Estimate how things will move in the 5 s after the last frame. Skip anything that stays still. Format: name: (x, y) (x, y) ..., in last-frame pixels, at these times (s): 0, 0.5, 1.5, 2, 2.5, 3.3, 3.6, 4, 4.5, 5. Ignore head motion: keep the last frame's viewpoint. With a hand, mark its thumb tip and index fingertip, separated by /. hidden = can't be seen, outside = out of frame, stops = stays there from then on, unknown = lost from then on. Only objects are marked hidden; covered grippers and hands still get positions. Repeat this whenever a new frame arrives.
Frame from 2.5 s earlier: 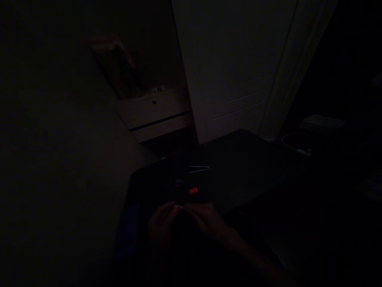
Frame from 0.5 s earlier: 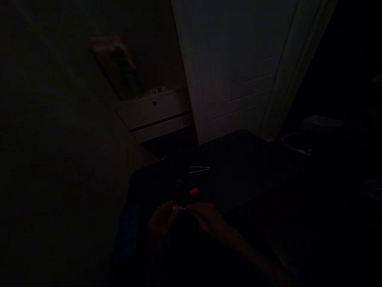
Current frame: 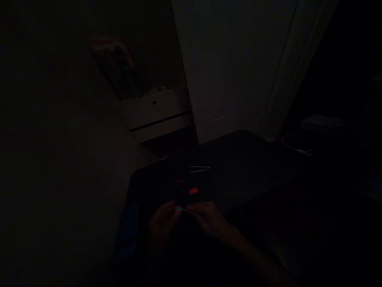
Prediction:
right hand: (189, 211)/(180, 215) (190, 210)/(183, 212) (190, 209)/(182, 207) (189, 210)/(181, 209) (189, 210)/(181, 210) (188, 213)/(179, 211) (187, 216)/(176, 210) (188, 213)/(179, 209) stops

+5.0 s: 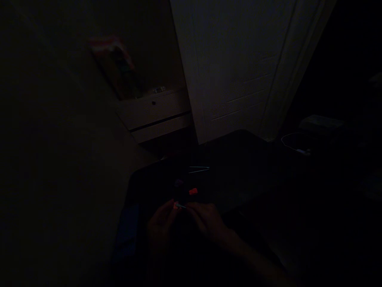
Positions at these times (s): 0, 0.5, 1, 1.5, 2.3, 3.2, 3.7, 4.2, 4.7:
left hand: (178, 207)/(173, 202) (178, 207)/(174, 204) (177, 208)/(173, 203) (176, 210)/(173, 210) (178, 209)/(174, 211) (176, 207)/(173, 209) (176, 208)/(172, 208) (176, 208)/(175, 205) (178, 209)/(177, 208)
right hand: (189, 210)/(181, 208) (188, 211)/(181, 213) (188, 209)/(182, 214) (187, 212)/(180, 213) (186, 216)/(177, 212) (187, 213)/(178, 211) (188, 212)/(179, 210) (188, 211)/(182, 214) (188, 212)/(184, 217)

